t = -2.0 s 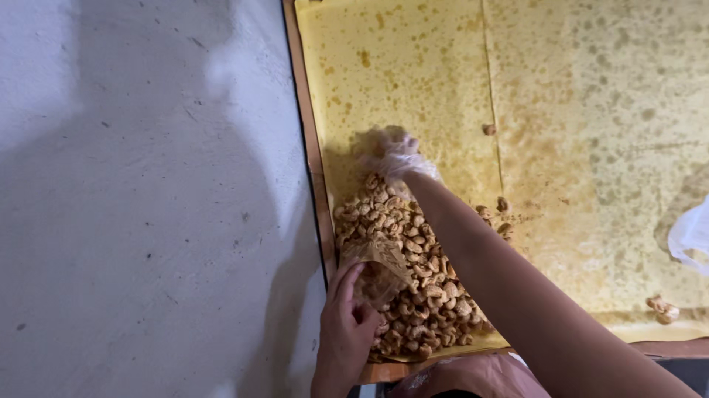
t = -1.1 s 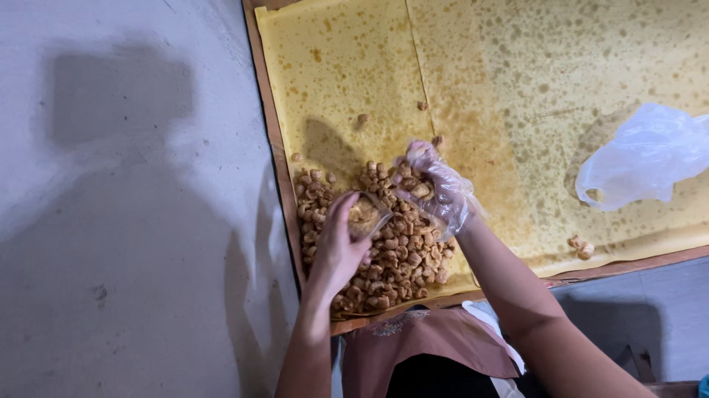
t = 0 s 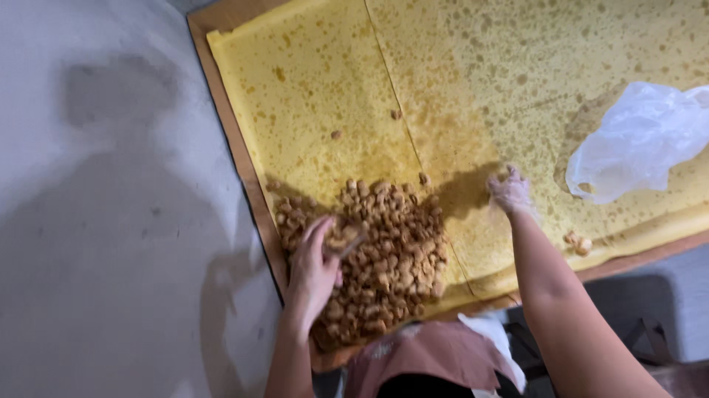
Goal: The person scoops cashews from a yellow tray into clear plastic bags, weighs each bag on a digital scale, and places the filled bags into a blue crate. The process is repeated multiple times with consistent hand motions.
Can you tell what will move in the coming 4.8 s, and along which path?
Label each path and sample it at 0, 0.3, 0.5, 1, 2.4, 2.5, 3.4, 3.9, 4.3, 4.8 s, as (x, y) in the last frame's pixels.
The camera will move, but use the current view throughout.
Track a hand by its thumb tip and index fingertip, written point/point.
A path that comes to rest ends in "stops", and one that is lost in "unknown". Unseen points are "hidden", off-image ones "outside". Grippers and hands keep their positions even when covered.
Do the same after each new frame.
clear zip pouch with silver back: (346, 240) (331, 234) (334, 224) (353, 267) (337, 247) (331, 241) (413, 206) (467, 213) (556, 241) outside
left hand: (340, 262)/(334, 223) (323, 252)/(318, 217) (322, 247)/(319, 212) (341, 298)/(335, 248) (327, 269)/(324, 231) (317, 265)/(313, 231) (401, 224)/(411, 180) (442, 224)/(460, 193) (533, 240)/(563, 219) outside
right hand: (484, 176)/(503, 160) (431, 172)/(424, 175) (378, 210)/(375, 199) (402, 225)/(402, 221) (410, 141)/(417, 126) (397, 129)/(401, 112) (438, 228)/(439, 212) (523, 220)/(522, 204) (599, 253)/(593, 241) outside

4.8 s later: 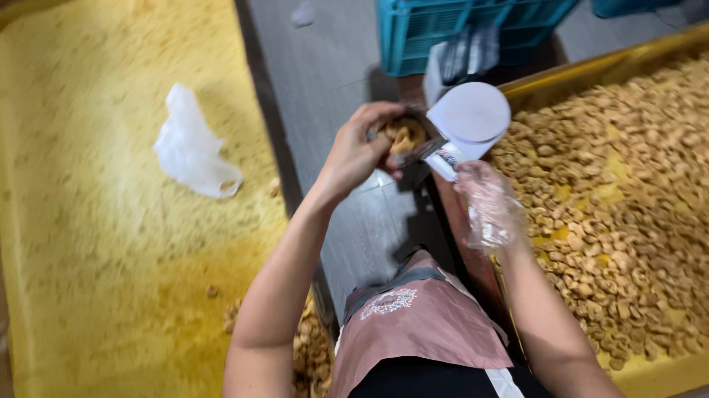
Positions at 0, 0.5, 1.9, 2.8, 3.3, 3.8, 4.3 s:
clear zip pouch with silver back: (408, 139) (509, 104) (511, 119) (460, 207) (435, 210) (447, 209) (450, 160)
left hand: (386, 141)/(399, 114) (507, 76)/(521, 58) (538, 66)/(509, 67) (476, 155)/(481, 129) (484, 156)/(479, 150) (423, 128)/(422, 126) (460, 108)/(465, 112)
right hand: (465, 185)/(463, 181) (539, 211)/(543, 202) (520, 162)/(497, 142) (554, 188)/(542, 150) (485, 163)/(475, 157) (513, 198)/(506, 181) (560, 168)/(545, 160)

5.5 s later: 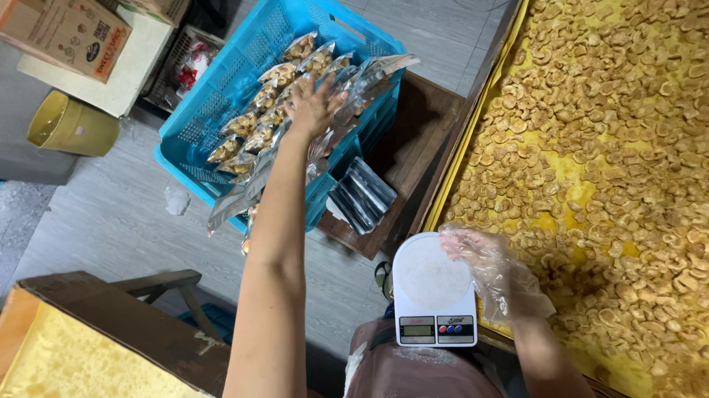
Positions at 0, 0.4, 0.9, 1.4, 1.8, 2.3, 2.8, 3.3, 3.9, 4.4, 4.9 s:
clear zip pouch with silver back: (336, 97) (351, 113) (351, 113) (351, 113) (351, 113) hidden hidden hidden hidden hidden hidden
clear zip pouch with silver back: hidden hidden (338, 219) (363, 308) outside outside outside outside outside outside outside
left hand: (344, 93)/(331, 71) (346, 222)/(336, 221) (339, 222)/(336, 226) (359, 326)/(363, 322) outside outside outside outside outside outside outside
right hand: (469, 269)/(461, 236) (443, 247)/(436, 236) (424, 250)/(418, 241) (382, 314)/(373, 307) outside outside outside outside outside outside outside

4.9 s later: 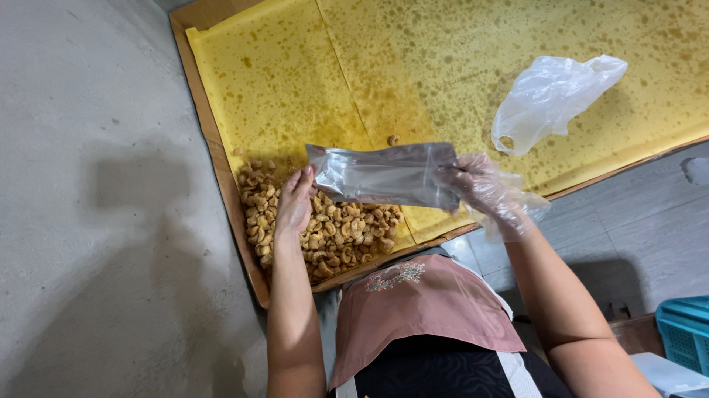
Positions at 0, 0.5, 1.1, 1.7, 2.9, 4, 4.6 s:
clear zip pouch with silver back: (383, 175) (373, 174) (283, 200) (272, 200) (340, 182) (304, 206) (296, 213)
handful of golden cashews: hidden hidden (354, 222) (346, 216) (358, 156) hidden hidden
left hand: (311, 169)/(323, 171) (371, 176)/(375, 169) (270, 218)/(270, 177) (263, 219)/(256, 178) (352, 202)/(322, 172) (300, 224)/(290, 194) (292, 229)/(282, 199)
right hand: (437, 174)/(435, 181) (377, 166)/(370, 162) (333, 223)/(351, 188) (336, 229)/(327, 203) (344, 170)/(353, 135) (338, 271)/(341, 228) (358, 263)/(346, 241)

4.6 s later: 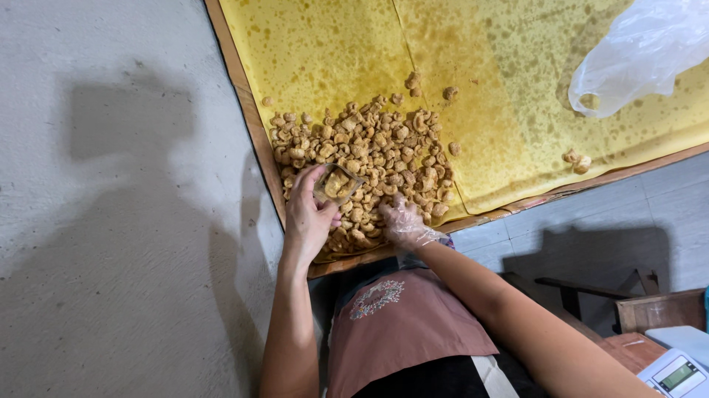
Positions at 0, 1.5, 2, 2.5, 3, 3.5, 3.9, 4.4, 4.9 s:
clear zip pouch with silver back: (337, 185) (380, 157) (353, 180) (351, 183) (349, 179) (377, 163) (380, 161) (351, 159) (337, 181)
handful of golden cashews: hidden hidden (430, 205) (414, 212) (413, 206) (402, 152) hidden hidden hidden
left hand: (333, 202)/(320, 167) (372, 177)/(363, 142) (345, 199)/(340, 161) (341, 199)/(336, 163) (338, 203)/(330, 158) (377, 188)/(360, 143) (369, 174)/(364, 140) (343, 184)/(339, 145) (323, 204)/(319, 164)
right hand: (391, 233)/(378, 209) (448, 106)/(442, 111) (428, 192)/(452, 168) (401, 224)/(415, 194) (422, 223)/(408, 210) (380, 170)/(386, 132) (412, 114)/(405, 110) (464, 142)/(469, 135) (424, 137)/(430, 131)

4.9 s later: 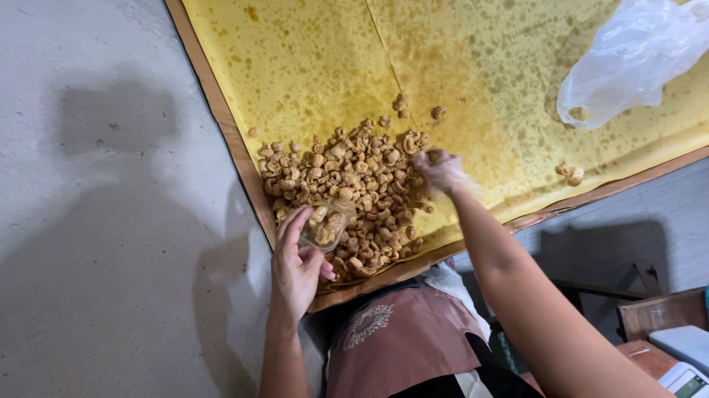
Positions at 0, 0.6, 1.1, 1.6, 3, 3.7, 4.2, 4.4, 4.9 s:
clear zip pouch with silver back: (327, 224) (356, 221) (372, 205) (369, 199) (532, 225) outside outside outside outside
left hand: (314, 249)/(306, 209) (349, 242)/(343, 197) (369, 220)/(360, 181) (353, 215)/(345, 178) (502, 222)/(533, 196) outside outside outside outside
right hand: (415, 158)/(421, 150) (425, 182)/(428, 173) (409, 180)/(405, 168) (439, 154)/(447, 147) (536, 253)/(537, 250) outside outside outside outside

